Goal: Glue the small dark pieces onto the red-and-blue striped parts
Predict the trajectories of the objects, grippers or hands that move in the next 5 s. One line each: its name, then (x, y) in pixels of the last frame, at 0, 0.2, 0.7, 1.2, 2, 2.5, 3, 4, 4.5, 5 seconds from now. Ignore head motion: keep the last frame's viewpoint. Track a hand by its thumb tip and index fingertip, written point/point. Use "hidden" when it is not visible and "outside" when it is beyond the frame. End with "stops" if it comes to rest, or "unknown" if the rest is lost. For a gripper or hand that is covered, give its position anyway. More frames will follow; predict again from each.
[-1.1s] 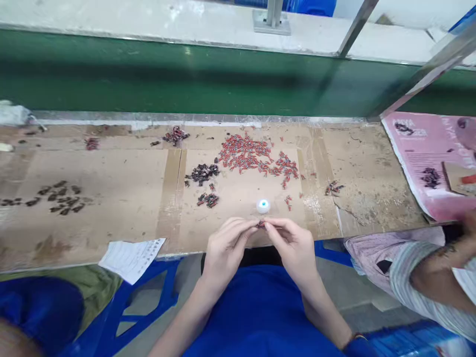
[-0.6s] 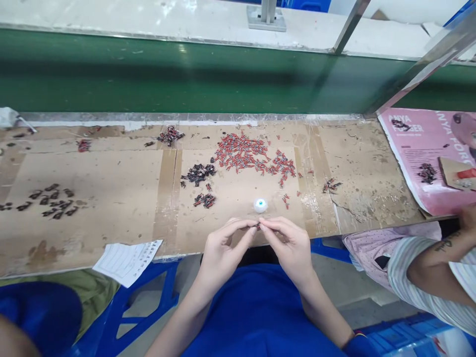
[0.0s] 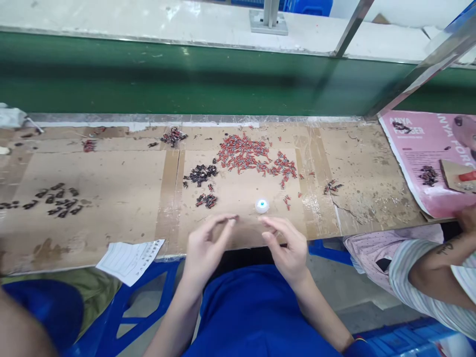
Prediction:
glue bottle with blue tip: (262, 206) (262, 206) (265, 207) (290, 205) (279, 211) (279, 211) (279, 211) (259, 202) stops
striped part with dark piece attached: (236, 217) (201, 200) hidden hidden hidden hidden hidden hidden hidden hidden
small dark piece: hidden hidden (201, 181) (248, 211) (253, 215) (252, 215) (252, 214) (252, 229) (262, 228) (272, 243)
red-and-blue striped part: hidden hidden hidden hidden hidden hidden hidden hidden (290, 207) (277, 242)
left hand: (232, 220)/(235, 218) (200, 204)/(203, 202) (205, 181)/(201, 183) (246, 211)/(248, 211) (251, 216)/(250, 212) (250, 216)/(248, 213) (249, 216)/(248, 213) (249, 229)/(252, 231) (264, 230)/(264, 228) (272, 243)/(275, 244)
right hand: (265, 229)/(258, 220) (279, 212)/(278, 203) (258, 212)/(262, 202) (283, 207)/(282, 199) (273, 209)/(273, 212) (275, 207)/(274, 211) (275, 207)/(274, 213) (297, 193)/(299, 193) (293, 208)/(287, 210) (277, 239)/(276, 248)

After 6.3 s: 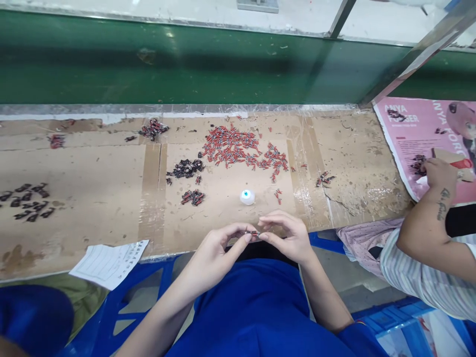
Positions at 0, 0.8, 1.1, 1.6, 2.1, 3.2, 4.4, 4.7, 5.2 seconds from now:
bunch of assembled red-and-dark parts: (193, 197) (193, 197) (193, 197) (190, 192) (196, 187) (123, 175) stops
bunch of small dark pieces: (30, 202) (30, 202) (30, 202) (30, 202) (30, 202) (37, 194) (19, 208) (150, 205) (218, 205)
small dark piece: (250, 233) (239, 230) (183, 196) hidden hidden hidden hidden hidden hidden
red-and-blue striped part: (255, 234) (243, 230) (187, 197) hidden hidden hidden hidden hidden hidden
left hand: (253, 235)/(258, 237) (232, 231)/(237, 229) (178, 200)/(181, 196) (205, 181)/(196, 179) (204, 184)/(201, 189) (66, 167)/(54, 168) (39, 184)/(64, 193) (156, 184)/(161, 202) (200, 189)/(195, 186)
right hand: (259, 235)/(254, 227) (249, 235)/(244, 236) (262, 222)/(260, 221) (261, 218)/(258, 216) (268, 213)/(265, 212) (270, 207)/(270, 205) (272, 209)/(271, 209) (269, 208)/(272, 200) (246, 199)/(252, 188)

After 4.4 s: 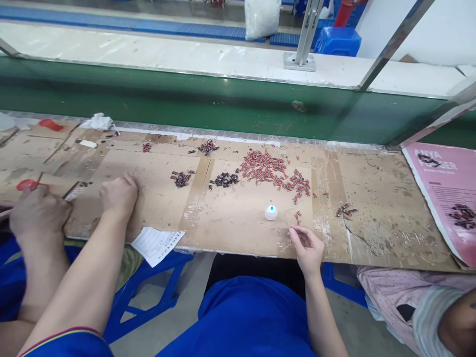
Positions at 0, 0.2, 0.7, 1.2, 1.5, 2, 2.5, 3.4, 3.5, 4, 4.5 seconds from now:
glue bottle with blue tip: (271, 212) (271, 212) (272, 211) (293, 218) (308, 220) (309, 228) (306, 231) (293, 229) (294, 229) (292, 229) (297, 230)
bunch of small dark pieces: (121, 190) (196, 206) (244, 216) stops
small dark piece: hidden (109, 203) (109, 203) (124, 197) (248, 216) (267, 225) stops
left hand: (132, 177)/(142, 185) (202, 190)/(201, 206) (233, 200)/(229, 197) (146, 189)/(151, 188) (240, 221)/(245, 217) (262, 227)/(267, 222) (263, 226)/(265, 225) stops
right hand: (290, 231)/(289, 230) (288, 229)/(292, 222) (268, 217)/(274, 208) (286, 225)/(292, 217) (305, 224)/(305, 216) (309, 225)/(302, 223) (304, 226)/(301, 227) (288, 225)/(288, 230) (289, 225)/(289, 230) (286, 227)/(286, 230) (294, 226)/(292, 229)

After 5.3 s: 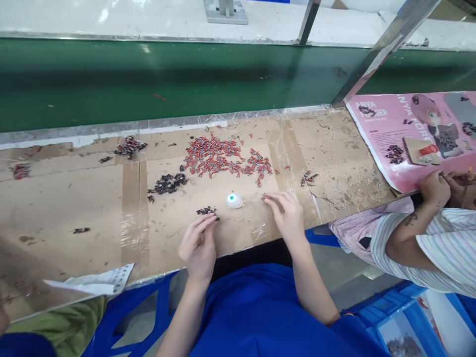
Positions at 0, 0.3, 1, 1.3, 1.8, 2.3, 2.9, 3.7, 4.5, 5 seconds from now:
glue bottle with blue tip: (234, 200) (234, 200) (234, 200) (234, 200) (234, 200) (234, 200) (234, 200) (246, 200) (267, 212) (267, 212)
small dark piece: (217, 218) (228, 223) (241, 225) (240, 229) (243, 228) (242, 229) (278, 206) (290, 190) stops
red-and-blue striped part: (264, 197) (264, 198) (244, 222) (242, 227) (245, 226) (244, 229) (281, 206) (292, 188) stops
small dark piece: hidden hidden hidden hidden hidden hidden hidden (212, 211) (241, 221) (241, 220)
left hand: (214, 222)/(217, 218) (224, 226)/(224, 218) (238, 231)/(239, 227) (240, 232)/(243, 229) (245, 233)/(247, 228) (244, 233)/(244, 229) (240, 230)/(238, 217) (211, 211)/(216, 211) (236, 220)/(240, 221) (236, 220)/(240, 222)
right hand: (261, 201)/(258, 197) (267, 204)/(261, 204) (244, 223)/(246, 220) (239, 227)/(244, 223) (242, 226)/(249, 223) (244, 230)/(244, 227) (284, 207)/(282, 204) (240, 210)/(245, 197) (265, 210)/(267, 213) (266, 209)/(269, 214)

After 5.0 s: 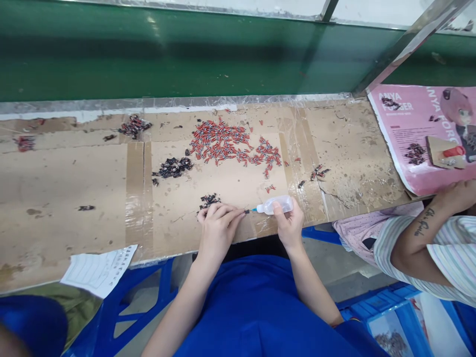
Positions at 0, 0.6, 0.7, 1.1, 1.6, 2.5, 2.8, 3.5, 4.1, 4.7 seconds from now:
glue bottle with blue tip: (275, 205) (273, 207) (275, 207) (269, 201) (245, 201) stops
small dark piece: (246, 211) (247, 211) (247, 211) (243, 214) (233, 220) (250, 220) (252, 222) (251, 224) (254, 225) (216, 200)
red-and-blue striped part: hidden hidden hidden hidden (271, 187) (255, 217) (254, 220) (253, 223) (258, 224) (219, 201)
left hand: (241, 210)/(245, 213) (242, 210)/(246, 214) (242, 210)/(245, 214) (237, 213)/(241, 215) (228, 224)/(234, 219) (250, 227)/(252, 219) (251, 229)/(255, 223) (249, 228)/(251, 225) (257, 231)/(256, 220) (219, 204)/(224, 207)
right hand: (274, 202)/(276, 208) (271, 203)/(274, 209) (272, 203)/(275, 209) (258, 207)/(275, 199) (274, 191)/(266, 184) (256, 215)/(256, 218) (253, 215)/(256, 218) (252, 222)/(257, 223) (262, 225)/(256, 221) (245, 209)/(251, 191)

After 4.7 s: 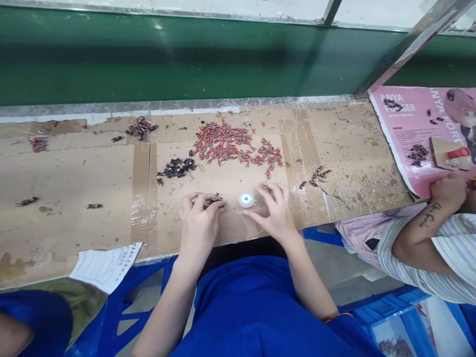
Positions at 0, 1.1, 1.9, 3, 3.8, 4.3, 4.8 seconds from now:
glue bottle with blue tip: (246, 200) (277, 207) (271, 210) (251, 203) (247, 202) stops
small dark piece: hidden (241, 215) (243, 213) (233, 216) (241, 223) (252, 236) (255, 237)
red-and-blue striped part: hidden (269, 189) (269, 189) hidden (268, 193) (255, 233) (257, 236)
left hand: (222, 203)/(226, 206) (236, 215)/(240, 208) (239, 214)/(241, 213) (226, 219)/(235, 214) (240, 223)/(243, 224) (254, 236)/(255, 234) (258, 240)/(258, 237)
right hand: (246, 209)/(253, 191) (270, 203)/(274, 204) (265, 206)/(269, 212) (241, 209)/(254, 195) (266, 193)/(263, 195) (261, 227)/(252, 235) (261, 237)/(255, 241)

